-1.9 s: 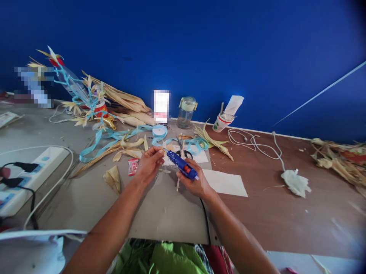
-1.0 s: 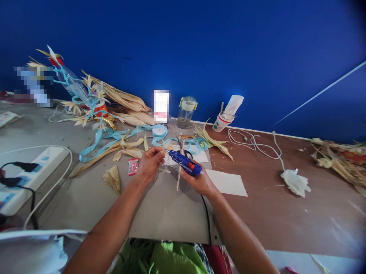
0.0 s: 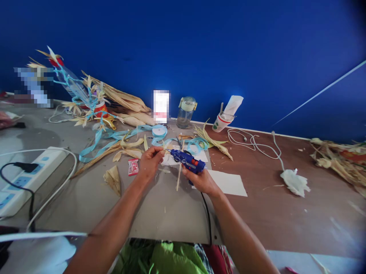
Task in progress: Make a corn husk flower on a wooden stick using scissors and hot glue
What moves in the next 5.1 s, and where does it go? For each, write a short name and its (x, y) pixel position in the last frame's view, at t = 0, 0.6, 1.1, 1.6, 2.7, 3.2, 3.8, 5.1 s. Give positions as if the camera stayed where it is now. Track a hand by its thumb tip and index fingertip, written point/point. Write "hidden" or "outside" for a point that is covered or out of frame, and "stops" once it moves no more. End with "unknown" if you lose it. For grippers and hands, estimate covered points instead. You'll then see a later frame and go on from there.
blue hot glue gun: (189, 161) (190, 162) (191, 161) (189, 162) (198, 161) (190, 162) (189, 162) (197, 158)
right hand: (182, 170)/(183, 171) (183, 170)/(184, 170) (184, 169)/(184, 169) (184, 170)/(185, 172) (191, 168)/(190, 169) (185, 171)/(187, 172) (184, 171)/(186, 171) (190, 166)/(186, 162)

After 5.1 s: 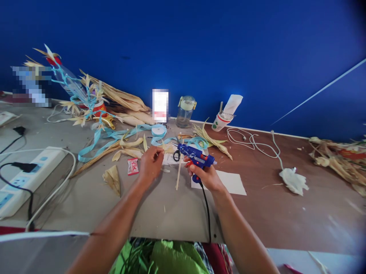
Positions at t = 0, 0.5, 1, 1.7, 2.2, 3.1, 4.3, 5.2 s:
blue hot glue gun: (196, 158) (201, 153) (214, 176) stops
left hand: (162, 153)/(164, 153) (164, 151)/(160, 151) (162, 151)/(158, 151) (168, 152)/(165, 154) (170, 154)/(168, 157) (171, 155)/(168, 156) (171, 156)/(169, 159) (169, 152)/(166, 156)
right hand: (190, 165)/(186, 161) (194, 161)/(196, 155) (213, 182)/(214, 178) (175, 150)/(174, 151) (173, 148)/(173, 154) (177, 145)/(174, 154) (171, 152)/(171, 156) (170, 154)/(172, 149)

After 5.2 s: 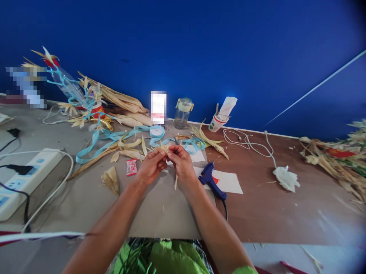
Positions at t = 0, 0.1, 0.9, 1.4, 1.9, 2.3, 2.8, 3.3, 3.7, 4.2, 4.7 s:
left hand: (167, 152)/(165, 156) (166, 152)/(164, 156) (171, 155)/(170, 160) (171, 156)/(170, 161) (170, 156)/(170, 161) (171, 156)/(170, 162) (172, 157)/(170, 153) (172, 160)/(170, 157) (172, 159)/(169, 159) (171, 158)/(169, 159) (169, 155)/(165, 156)
right hand: (169, 154)/(171, 149) (169, 155)/(171, 149) (173, 149)/(174, 153) (175, 149)/(176, 153) (183, 143)/(180, 152) (173, 150)/(175, 156) (174, 148)/(177, 154) (173, 150)/(175, 155) (174, 149)/(175, 153) (172, 149)/(175, 155) (178, 146)/(176, 150)

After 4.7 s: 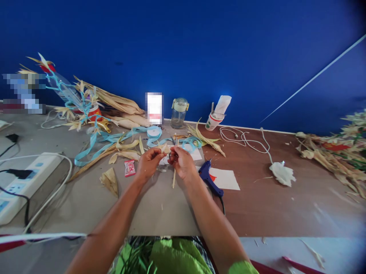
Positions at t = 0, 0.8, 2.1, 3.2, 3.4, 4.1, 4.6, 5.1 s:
wooden stick: (174, 174) hidden (176, 154) (179, 166) (180, 168) (181, 172) (187, 166) (184, 172)
left hand: (165, 154)/(162, 155) (167, 156)/(164, 158) (163, 156)/(164, 158) (166, 158)/(168, 161) stops

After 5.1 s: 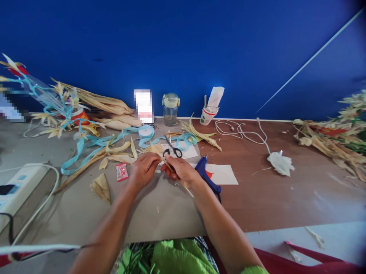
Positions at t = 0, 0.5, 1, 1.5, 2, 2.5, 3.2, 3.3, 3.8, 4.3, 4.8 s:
small corn husk piece: (160, 156) (161, 156) (160, 157) (157, 154) (160, 157) (161, 157) (151, 151) stops
wooden stick: (176, 174) (175, 174) (175, 175) (178, 170) (175, 174) (176, 174) (172, 176) (167, 181) (164, 183) stops
left hand: (158, 160)/(161, 162) (159, 160)/(161, 162) (158, 161)/(161, 162) (156, 158)/(157, 159) (159, 160)/(160, 162) (160, 161)/(161, 163) (149, 154)/(152, 154) stops
right hand: (164, 153)/(163, 170) (163, 155)/(166, 174) (167, 156)/(169, 174) (176, 147)/(169, 165) (162, 152)/(162, 171) (167, 154)/(169, 173) (164, 163)/(162, 165) (163, 165)/(161, 164) (173, 154)/(174, 153) (170, 155)/(173, 149) (170, 155)/(172, 152)

